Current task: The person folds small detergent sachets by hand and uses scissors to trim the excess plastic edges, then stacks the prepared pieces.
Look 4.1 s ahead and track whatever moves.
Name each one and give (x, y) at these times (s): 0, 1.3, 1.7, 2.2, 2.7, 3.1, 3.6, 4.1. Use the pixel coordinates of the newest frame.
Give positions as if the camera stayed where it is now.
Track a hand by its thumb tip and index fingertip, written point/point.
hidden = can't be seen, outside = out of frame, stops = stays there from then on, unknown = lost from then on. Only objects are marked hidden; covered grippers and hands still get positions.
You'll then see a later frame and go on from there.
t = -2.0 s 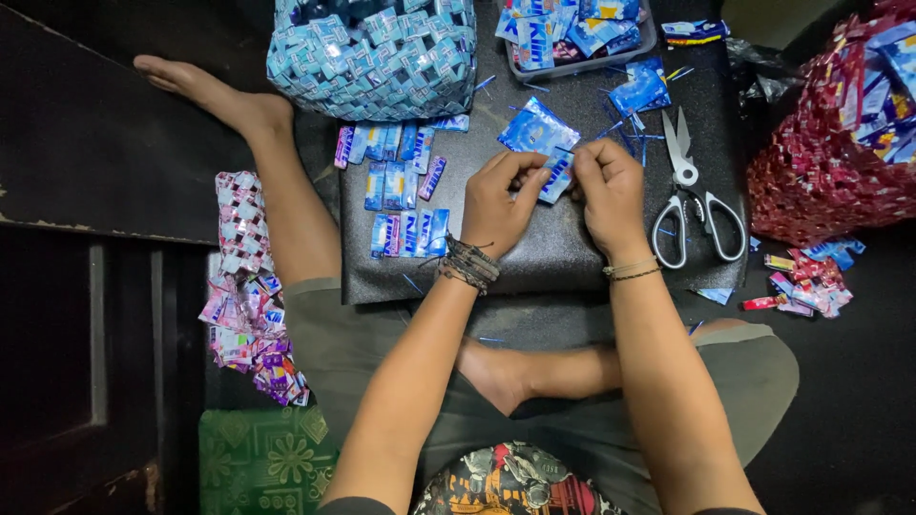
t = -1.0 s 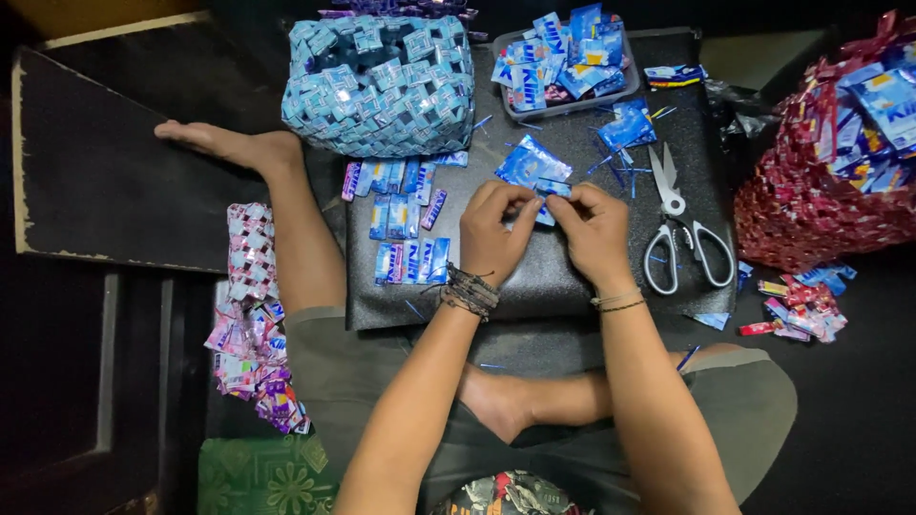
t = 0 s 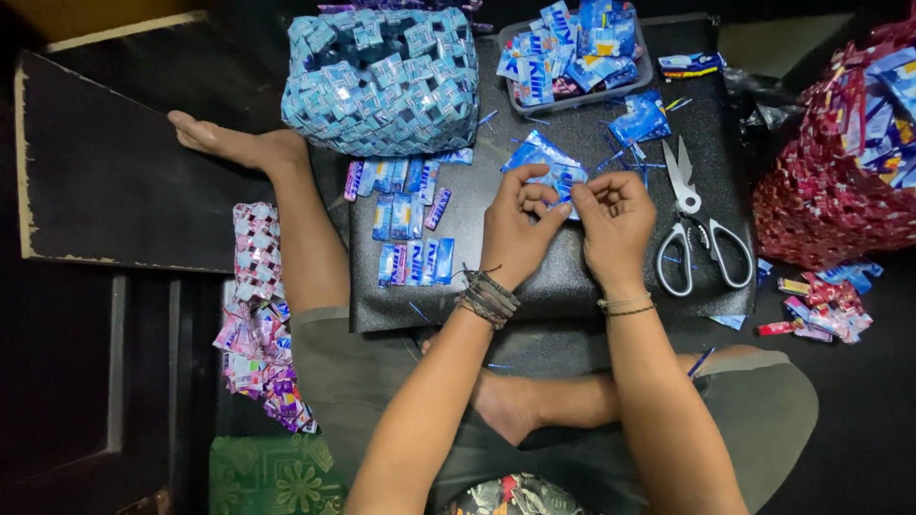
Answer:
small blue Klin detergent sachet: (567, 189) (578, 196) (575, 183) (573, 195) (558, 194) (579, 217) (582, 229) (581, 241)
left hand: (566, 208)/(545, 172) (579, 219)/(578, 201) (575, 212)/(573, 178) (568, 214)/(577, 196) (569, 214)/(564, 193) (576, 219)/(578, 223) (590, 231)/(583, 242) (598, 250)/(589, 243)
right hand: (575, 184)/(590, 185) (592, 192)/(594, 183) (583, 199)/(589, 189) (560, 208)/(556, 200) (594, 210)/(575, 212) (657, 236)/(653, 227) (611, 226)/(600, 232) (622, 238)/(611, 233)

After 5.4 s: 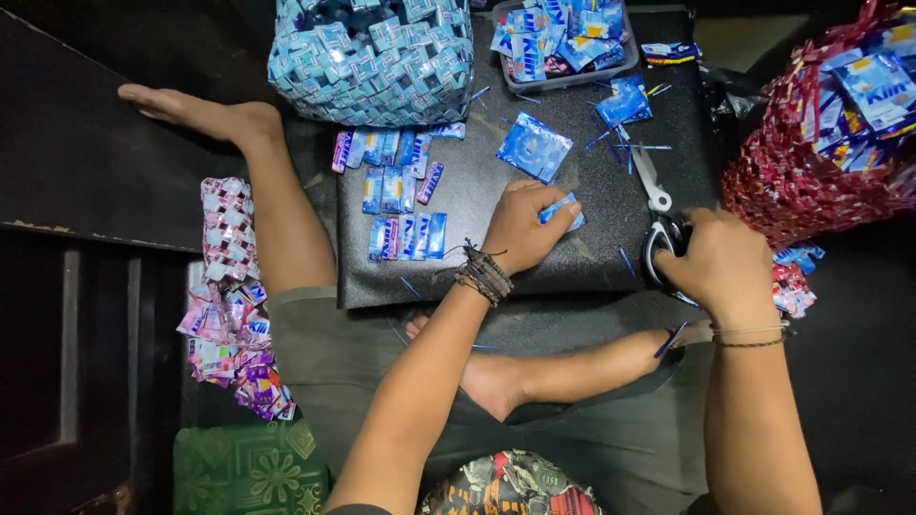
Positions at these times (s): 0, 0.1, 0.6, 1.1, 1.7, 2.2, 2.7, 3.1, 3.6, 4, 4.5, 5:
scissors with black and white handles: (663, 215) (662, 218) (654, 260) (672, 259) (602, 174) (638, 186) (633, 260) (644, 208) (619, 219) (615, 198) (647, 251) (615, 260)
left hand: (574, 207)/(564, 220) (575, 211)/(566, 219) (572, 218)/(561, 213) (564, 206)/(555, 221) (560, 201)/(563, 225) (572, 218)/(570, 219) (567, 220)/(565, 199) (568, 214)/(566, 211) stops
right hand: (669, 253)/(689, 226) (673, 260)/(690, 228) (672, 302)/(673, 257) (660, 295)/(662, 251) (582, 214)/(602, 184) (621, 221)/(635, 197) (627, 306)/(637, 254) (615, 248)/(640, 208) (592, 253)/(626, 207) (589, 237)/(619, 192) (638, 295)/(654, 241) (615, 303)/(625, 260)

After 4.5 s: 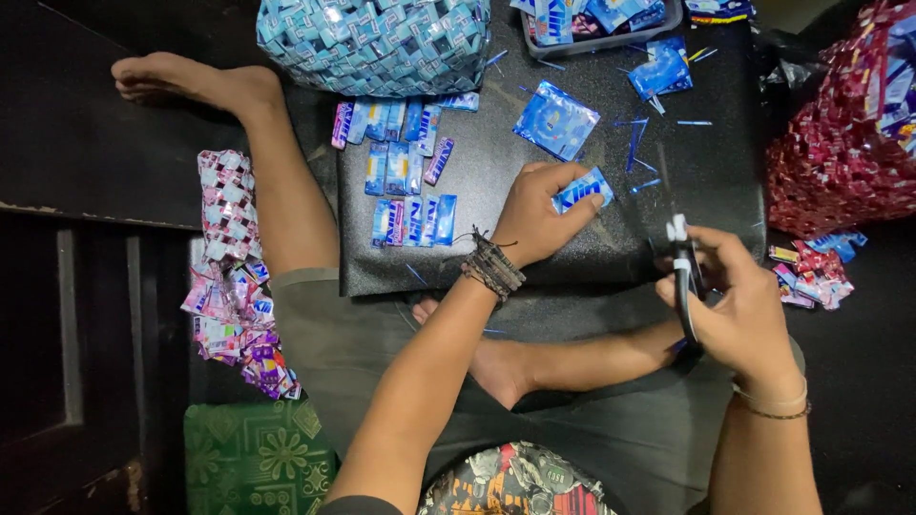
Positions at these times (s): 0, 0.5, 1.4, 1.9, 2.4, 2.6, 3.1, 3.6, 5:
small blue Klin detergent sachet: (582, 192) (577, 195) (581, 196) (583, 198) (584, 199) (585, 198) (584, 190) (584, 152) (596, 208)
scissors with black and white handles: (680, 246) (642, 253) (641, 253) (642, 256) (643, 256) (645, 256) (693, 209) (641, 154) (642, 154)
left hand: (595, 200)/(592, 195) (593, 202)/(590, 197) (595, 204)/(590, 199) (595, 204)/(591, 201) (596, 204)/(592, 199) (594, 205)/(592, 202) (598, 200)/(592, 179) (580, 183)/(584, 143) (589, 229)/(592, 152)
right hand: (662, 290)/(684, 231) (636, 298)/(650, 251) (632, 296)/(646, 253) (635, 298)/(645, 256) (636, 298)/(646, 258) (639, 298)/(648, 260) (669, 255)/(707, 206) (651, 204)/(676, 138) (615, 217)/(613, 217)

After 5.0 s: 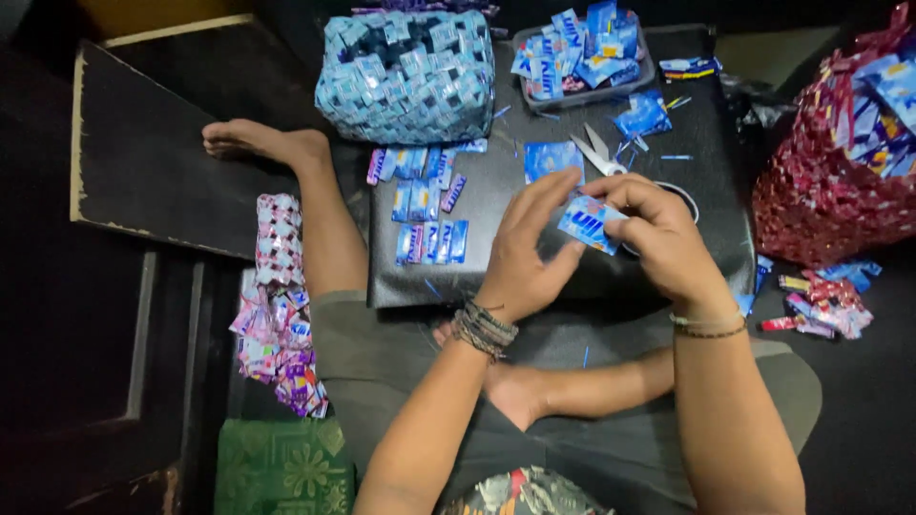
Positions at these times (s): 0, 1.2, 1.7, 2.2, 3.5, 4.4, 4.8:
small blue Klin detergent sachet: (591, 223) (546, 234) (574, 228) (584, 230) (590, 234) (567, 232) (573, 225)
left hand: (583, 237)/(577, 170) (551, 227)/(552, 205) (562, 227)/(553, 210) (584, 245)/(582, 230) (596, 232)/(596, 252) (578, 232)/(577, 244) (576, 224)/(581, 231)
right hand: (607, 230)/(607, 231) (559, 230)/(558, 207) (591, 208)/(599, 190) (603, 206)/(610, 194) (589, 254)/(585, 258) (591, 230)/(593, 233) (602, 220)/(602, 223)

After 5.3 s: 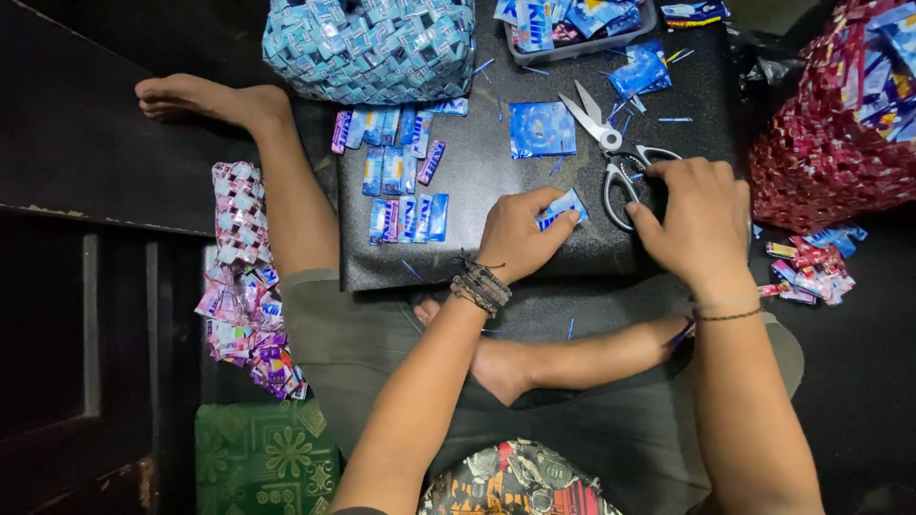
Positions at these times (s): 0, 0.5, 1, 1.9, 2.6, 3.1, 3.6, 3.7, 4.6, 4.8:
small blue Klin detergent sachet: (563, 210) (577, 192) (599, 198) (608, 217) (586, 208) stops
scissors with black and white handles: (618, 149) (629, 162) (671, 160) (689, 191) (641, 269) stops
left hand: (569, 217)/(569, 210) (587, 201)/(575, 201) (608, 204)/(601, 192) (617, 228)/(620, 209) (597, 223)/(597, 195) stops
right hand: (639, 207)/(656, 171) (641, 207)/(657, 165) (650, 205)/(663, 173) (680, 228)/(674, 190) (614, 307)/(644, 254) (617, 299)/(639, 252) stops

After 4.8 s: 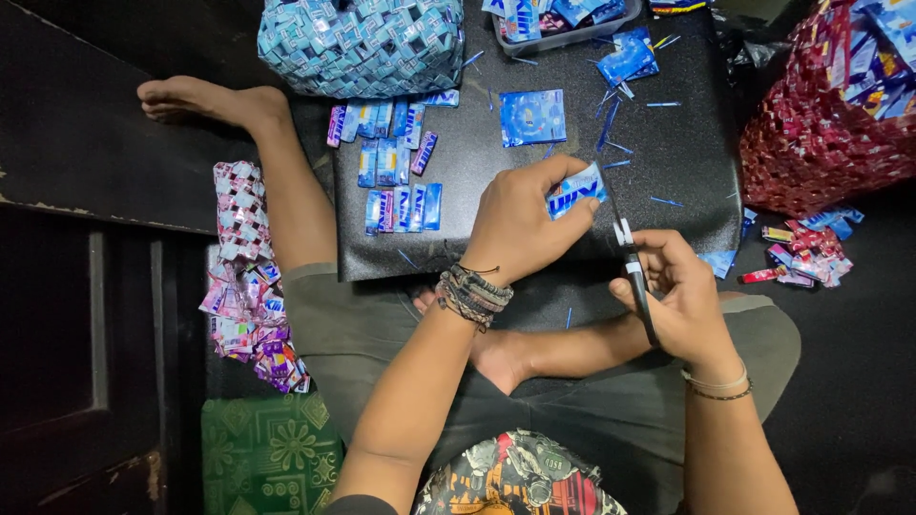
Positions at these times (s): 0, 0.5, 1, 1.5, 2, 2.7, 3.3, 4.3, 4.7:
small blue Klin detergent sachet: (575, 192) (576, 191) (558, 184) (557, 192) (564, 196) (571, 190) (609, 204) (581, 208) (584, 211)
scissors with black and white handles: (627, 248) (629, 249) (634, 186) (622, 166) (628, 159) stops
left hand: (586, 203)/(588, 179) (582, 203)/(588, 177) (569, 199)/(570, 176) (566, 200)/(566, 178) (573, 208)/(578, 189) (561, 209)/(568, 175) (568, 209)/(569, 173) (578, 193)/(585, 186) (580, 207)/(588, 203)
right hand: (612, 281)/(626, 241) (617, 280)/(632, 241) (630, 226)/(658, 176) (627, 196)/(634, 157) (589, 211)/(590, 192) (584, 194)/(579, 198) (630, 203)/(619, 215) (584, 225)/(589, 230) (588, 226)/(589, 231)

